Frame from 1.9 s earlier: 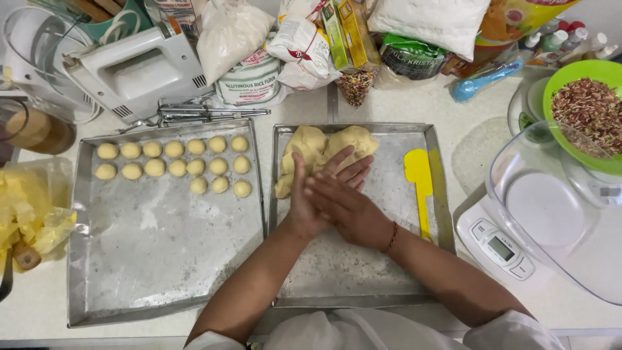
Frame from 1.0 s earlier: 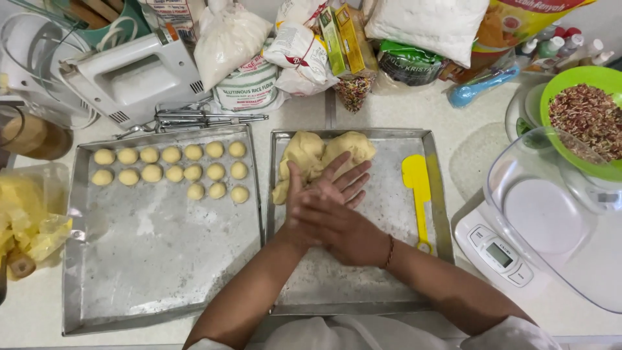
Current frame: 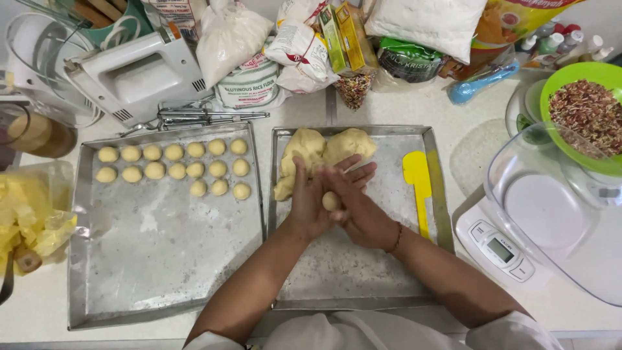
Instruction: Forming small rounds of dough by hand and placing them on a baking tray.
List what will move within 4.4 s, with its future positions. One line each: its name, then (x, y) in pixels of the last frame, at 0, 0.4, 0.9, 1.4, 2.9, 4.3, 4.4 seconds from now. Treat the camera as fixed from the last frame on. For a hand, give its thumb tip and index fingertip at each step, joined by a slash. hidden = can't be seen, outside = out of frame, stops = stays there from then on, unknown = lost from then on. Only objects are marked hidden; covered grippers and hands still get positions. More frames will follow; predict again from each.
small round dough ball: (331, 201) (324, 198) (321, 195) (330, 194) hidden hidden (319, 187)
left hand: (289, 156)/(357, 154) (284, 156)/(347, 151) (285, 156)/(342, 150) (295, 152)/(353, 151) (299, 164)/(350, 149) (289, 152)/(337, 148) (288, 153)/(340, 151)
right hand: (327, 215)/(323, 172) (329, 209)/(319, 190) (327, 218)/(329, 169) (336, 198)/(320, 184) (316, 223)/(305, 189) (319, 226)/(306, 203) (323, 205)/(315, 176)

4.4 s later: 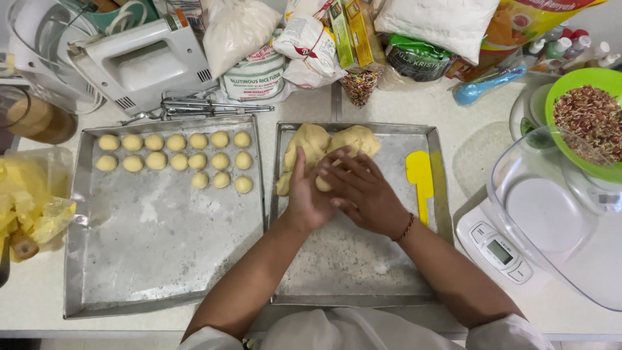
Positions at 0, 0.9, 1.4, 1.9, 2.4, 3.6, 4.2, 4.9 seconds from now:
small round dough ball: (324, 183) (322, 186) (326, 179) (329, 181) (320, 195) hidden hidden (346, 180)
left hand: (294, 147)/(345, 147) (299, 148)/(349, 148) (285, 149)/(336, 145) (271, 146)/(325, 134) (278, 147)/(329, 140) (288, 146)/(351, 143) (281, 149)/(345, 138) (306, 148)/(356, 153)
right hand: (327, 200)/(320, 171) (326, 211)/(316, 181) (336, 197)/(328, 170) (348, 195)/(336, 174) (332, 224)/(320, 192) (314, 244)/(301, 202) (316, 222)/(306, 194) (334, 189)/(339, 147)

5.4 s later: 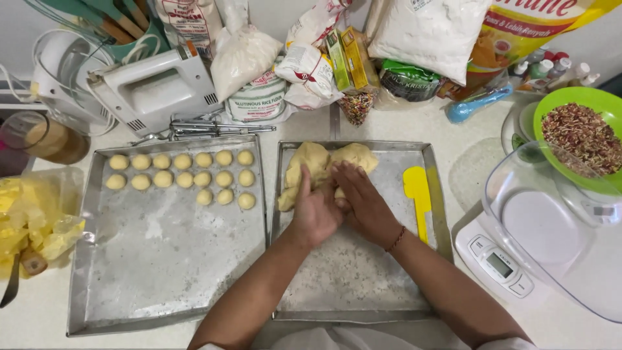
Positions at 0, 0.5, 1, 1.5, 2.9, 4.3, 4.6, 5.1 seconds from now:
left hand: (300, 166)/(344, 165) (296, 162)/(339, 162) (303, 163)/(345, 164) (304, 166)/(353, 170) (302, 162)/(339, 166) (287, 163)/(328, 154) (312, 165)/(356, 171) (316, 165)/(355, 171)
right hand: (336, 198)/(333, 170) (333, 197)/(330, 167) (328, 203)/(323, 175) (332, 202)/(333, 166) (340, 202)/(335, 170) (328, 228)/(315, 210) (331, 221)/(321, 187) (337, 213)/(328, 176)

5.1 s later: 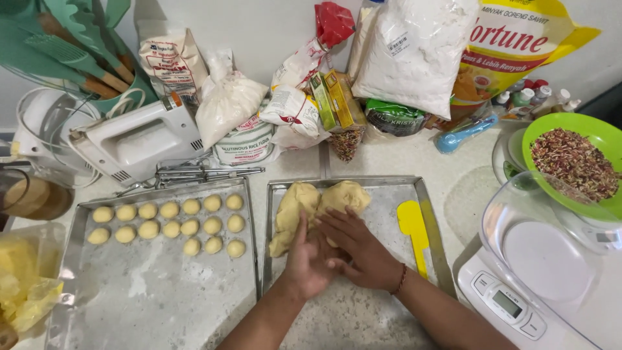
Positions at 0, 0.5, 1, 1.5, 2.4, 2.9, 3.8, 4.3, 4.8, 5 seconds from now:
small round dough ball: hidden (335, 236) (333, 234) (323, 233) hidden hidden (324, 232) (325, 233) (333, 239) (335, 241)
left hand: (303, 211)/(344, 214) (301, 212)/(344, 213) (305, 211)/(346, 215) (291, 206)/(333, 208) (278, 207)/(324, 203) (286, 209)/(337, 206) (276, 208)/(325, 200) (277, 207)/(330, 199) (276, 208)/(328, 201) (298, 211)/(351, 212)
right hand: (327, 263)/(316, 222) (333, 249)/(325, 218) (333, 247)/(325, 218) (329, 250)/(318, 224) (319, 282)/(305, 254) (322, 263)/(311, 231) (330, 248)/(323, 219) (330, 250)/(322, 219) (327, 273)/(314, 248) (336, 251)/(330, 220)

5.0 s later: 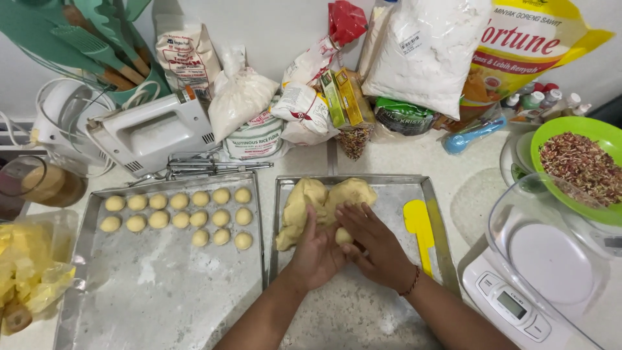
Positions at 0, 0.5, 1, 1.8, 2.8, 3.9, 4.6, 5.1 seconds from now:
small round dough ball: (343, 236) (344, 242) (344, 243) hidden hidden (317, 240) (320, 240) (330, 227)
left hand: (307, 204)/(359, 209) (319, 207)/(363, 215) (320, 206)/(366, 212) (280, 199)/(332, 192) (314, 205)/(368, 219) (274, 202)/(318, 189) (278, 202)/(324, 190) (280, 198)/(330, 191)
right hand: (344, 246)/(338, 215) (339, 257)/(332, 221) (336, 260)/(329, 218) (315, 286)/(301, 243) (331, 259)/(323, 226) (331, 258)/(315, 240) (340, 258)/(320, 245) (335, 241)/(333, 214)

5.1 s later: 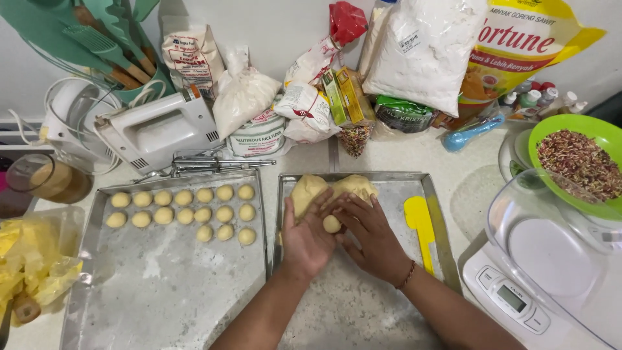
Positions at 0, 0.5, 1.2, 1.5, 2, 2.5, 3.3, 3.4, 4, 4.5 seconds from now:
small round dough ball: (331, 224) (335, 232) (336, 234) (326, 231) (345, 242) (331, 225) (311, 201) (288, 199) (172, 233) (182, 228)
left hand: (282, 195)/(331, 188) (305, 199)/(355, 204) (331, 203)/(360, 207) (283, 193)/(330, 186) (314, 197)/(358, 207) (316, 198)/(351, 203) (306, 192)/(312, 184) (280, 191)/(291, 184) (183, 237)/(171, 224) (186, 240)/(172, 220)
right hand: (336, 236)/(334, 211) (332, 245)/(326, 213) (335, 249)/(327, 215) (340, 247)/(328, 234) (330, 252)/(329, 209) (318, 275)/(308, 241) (346, 222)/(344, 201) (338, 233)/(334, 212) (307, 268)/(306, 248) (322, 261)/(319, 257)

